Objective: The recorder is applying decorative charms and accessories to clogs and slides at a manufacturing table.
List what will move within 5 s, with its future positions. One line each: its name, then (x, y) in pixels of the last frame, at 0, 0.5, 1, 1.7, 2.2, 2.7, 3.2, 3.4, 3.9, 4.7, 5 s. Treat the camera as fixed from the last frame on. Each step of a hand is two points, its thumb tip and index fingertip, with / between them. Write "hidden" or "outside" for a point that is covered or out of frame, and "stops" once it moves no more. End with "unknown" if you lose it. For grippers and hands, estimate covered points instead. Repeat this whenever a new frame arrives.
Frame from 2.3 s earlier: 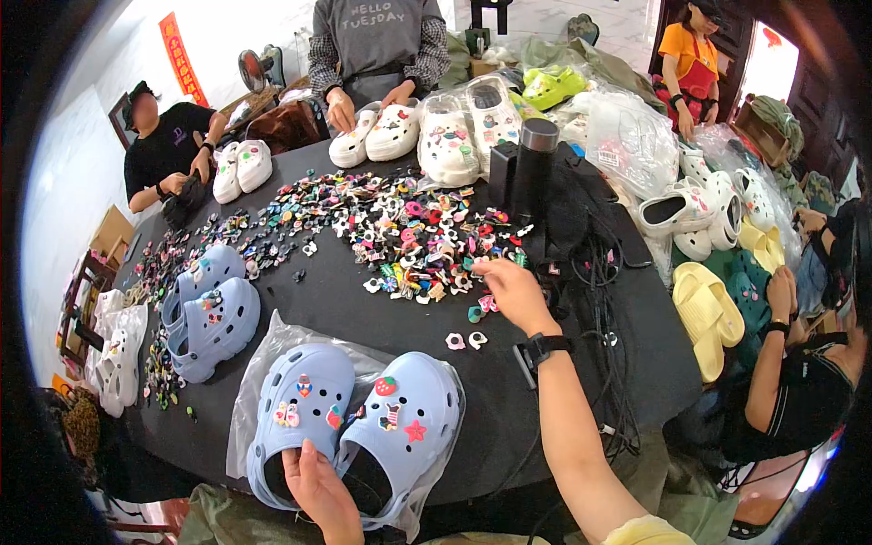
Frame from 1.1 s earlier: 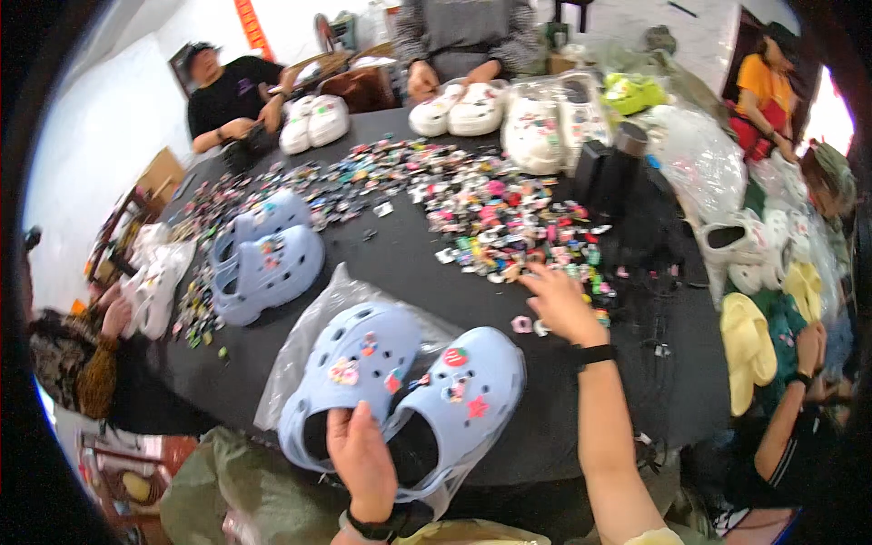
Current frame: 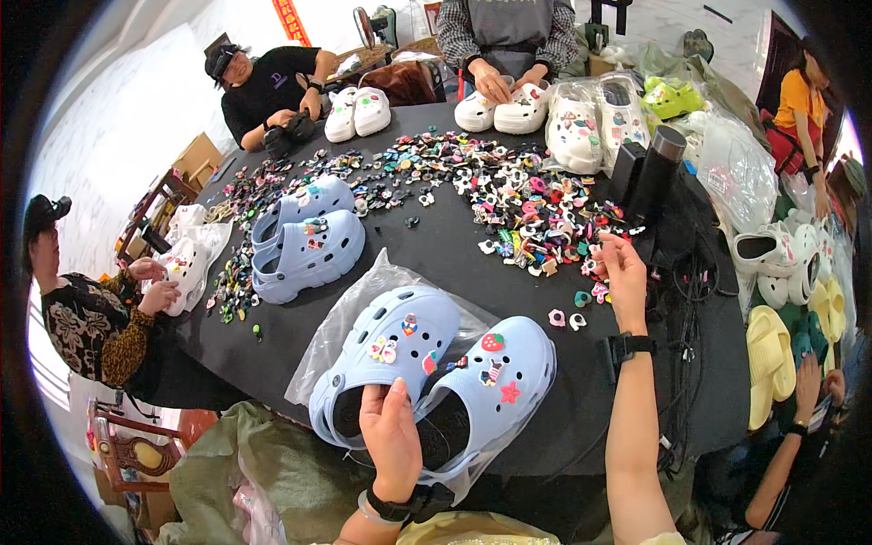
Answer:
light blue clog with butterfly charm: (387, 357) (389, 353) (389, 355) (372, 345) (380, 337) (363, 336) (393, 344) (399, 343) (403, 350) (404, 349) (386, 355)
rainbow heart charm: hidden (594, 249) (589, 247) (573, 239) (543, 276) (503, 323) (448, 381) (447, 387) (453, 386) (444, 388) (433, 382)
left hand: (399, 383)/(388, 357) (394, 383)/(384, 358) (398, 383)/(389, 358) (359, 367)/(369, 367) (396, 386)/(398, 377) (412, 403)/(413, 394) (438, 394)/(439, 380) (447, 400)/(448, 389) (461, 409)/(456, 397) (450, 409)/(449, 396) (448, 405)/(448, 392)
right hand: (606, 244)/(601, 241) (596, 253)/(594, 241) (598, 251)/(592, 241) (583, 249)/(575, 239) (484, 325)/(477, 314) (445, 410)/(446, 395) (459, 382)/(456, 370) (459, 392)/(453, 377) (460, 387)/(466, 366) (450, 387)/(479, 293) (441, 384)/(449, 269)

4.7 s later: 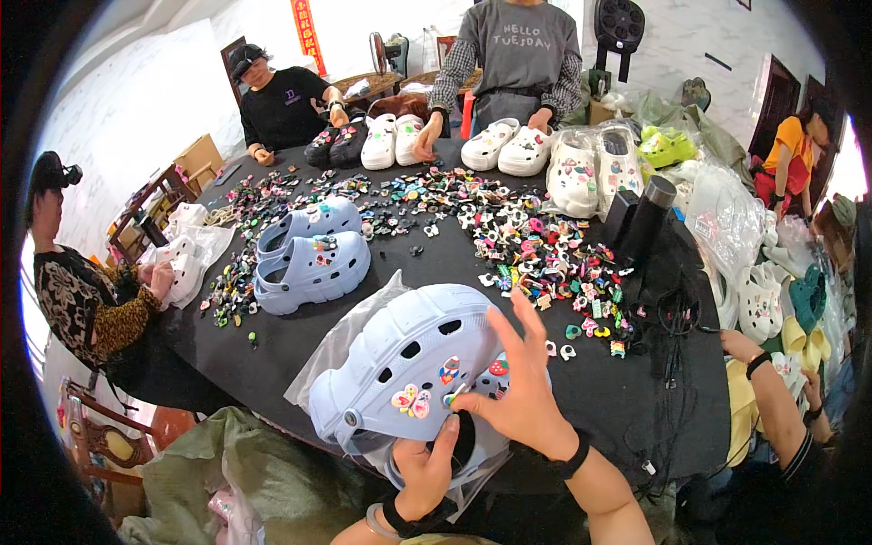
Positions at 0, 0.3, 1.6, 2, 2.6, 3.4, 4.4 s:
light blue clog with butterfly charm: (409, 365) (393, 369) (390, 350) stops
rainbow heart charm: (450, 401) (439, 395) (399, 370) stops
left hand: (450, 424)/(448, 412) (448, 420)/(448, 408) (382, 403)/(392, 382) (384, 404)/(396, 386) (384, 401)/(396, 390) (388, 401)/(395, 382) (386, 399)/(396, 380)
right hand: (454, 401)/(488, 315) (445, 398)/(462, 292) (432, 396)/(432, 368) (437, 387)/(443, 368) (442, 368)/(454, 358) (440, 374)/(457, 372) (442, 381)/(445, 373)

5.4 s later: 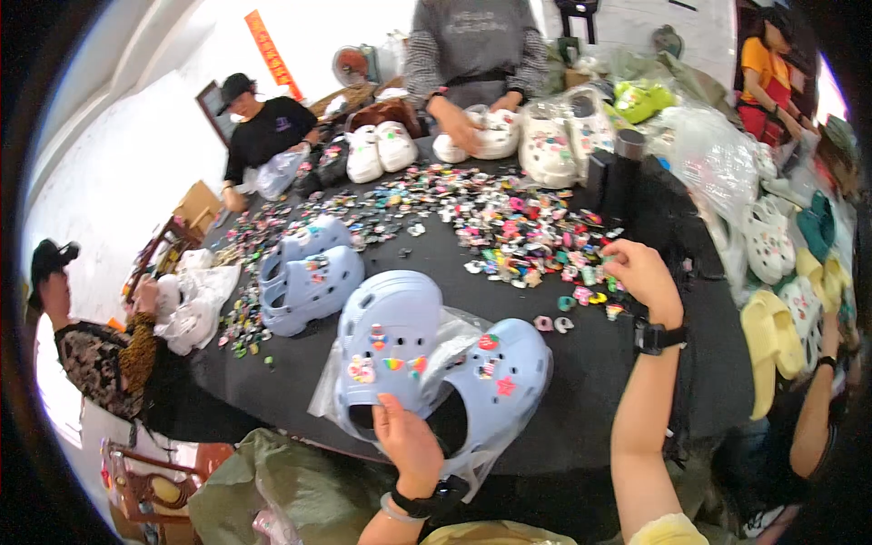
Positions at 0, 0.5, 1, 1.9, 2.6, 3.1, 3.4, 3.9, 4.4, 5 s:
light blue clog with butterfly charm: (384, 349) (382, 347) (383, 330) (379, 346) stops
rainbow heart charm: (394, 364) (385, 364) (372, 358) (379, 367) (384, 368) stops
yellow charm: hidden (592, 298) (592, 288) (591, 268) (599, 288) (594, 300) (594, 300) (594, 300) (594, 300) hidden
white and green rectangular charm: hidden hidden hidden hidden (582, 276) (582, 276) (582, 276) (593, 260) (601, 260) hidden
left hand: (382, 393)/(396, 412) (373, 397)/(385, 390) (380, 402)/(376, 385) (367, 402)/(368, 387) (370, 402)/(377, 388) stops
right hand: (608, 269)/(610, 254) (618, 279)/(618, 274) (585, 296)/(587, 288) (599, 262)/(592, 257) (606, 276)/(595, 280) (595, 276)/(590, 262) (597, 280)/(587, 264) (600, 268)/(593, 255) (599, 271)/(600, 273) (589, 282)/(589, 274)

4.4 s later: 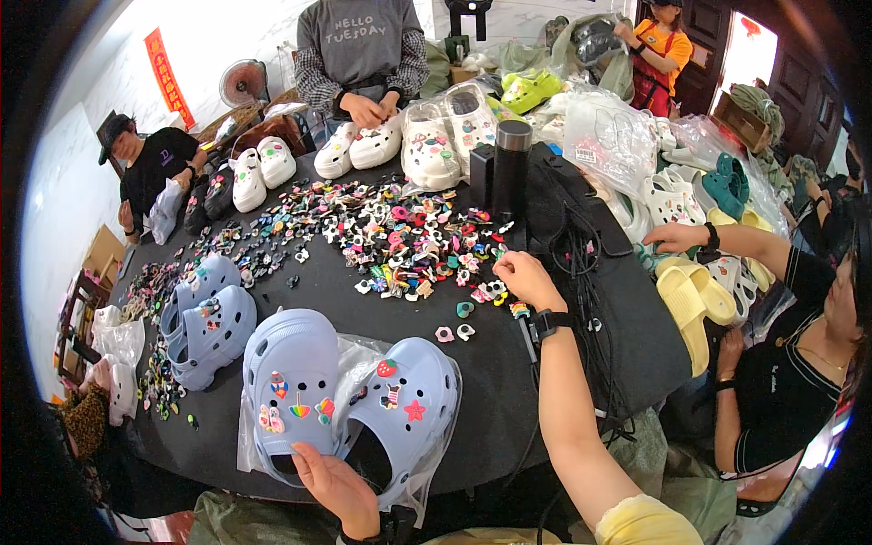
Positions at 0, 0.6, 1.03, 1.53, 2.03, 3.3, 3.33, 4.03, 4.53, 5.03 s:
small dark charm: hidden hidden hidden hidden hidden (502, 235) (501, 236) (328, 380) (327, 388) (337, 361)
left hand: (293, 446)/(303, 436) (293, 447)/(302, 436) (295, 447)/(307, 443) (292, 446)/(303, 433) (297, 449)/(306, 436) (296, 446)/(309, 444) (295, 446)/(308, 445) (308, 444)/(318, 431) (306, 441)/(314, 423) (308, 442)/(319, 429)
right hand: (500, 268)/(501, 270) (491, 281)/(490, 273) (485, 275)/(475, 273) (481, 277)/(474, 258) (494, 264)/(489, 252) (509, 245)/(500, 233) (508, 246)/(499, 234) (339, 382)/(330, 370) (335, 386)/(336, 376) (346, 357)/(345, 349)

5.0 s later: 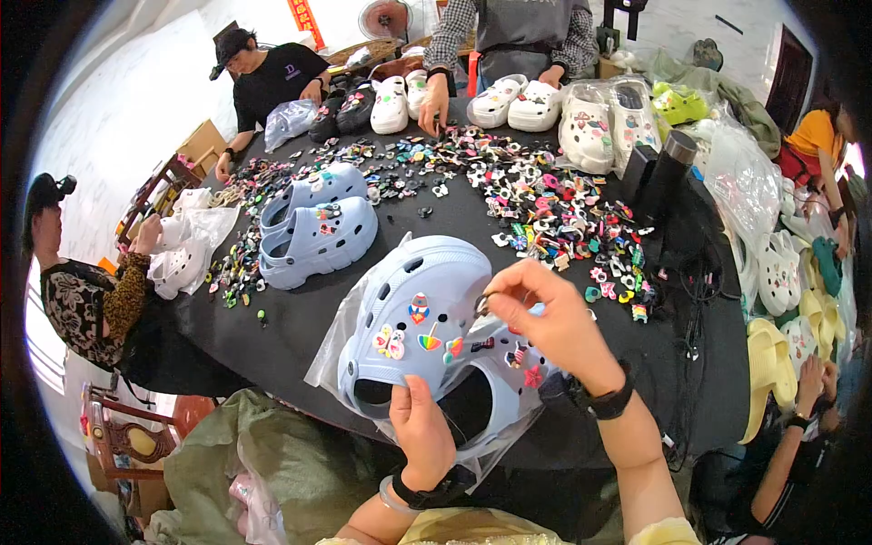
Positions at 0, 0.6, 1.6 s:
light blue clog with strawberry and star charms: (501, 379) (501, 379) (471, 389)
small dark charm: (484, 304) (549, 268) hidden
left hand: (408, 377)/(424, 367) (415, 376)/(423, 355) (378, 406)/(325, 390)
right hand: (497, 303)/(496, 294) (556, 275)/(556, 265) (454, 348)/(450, 343)

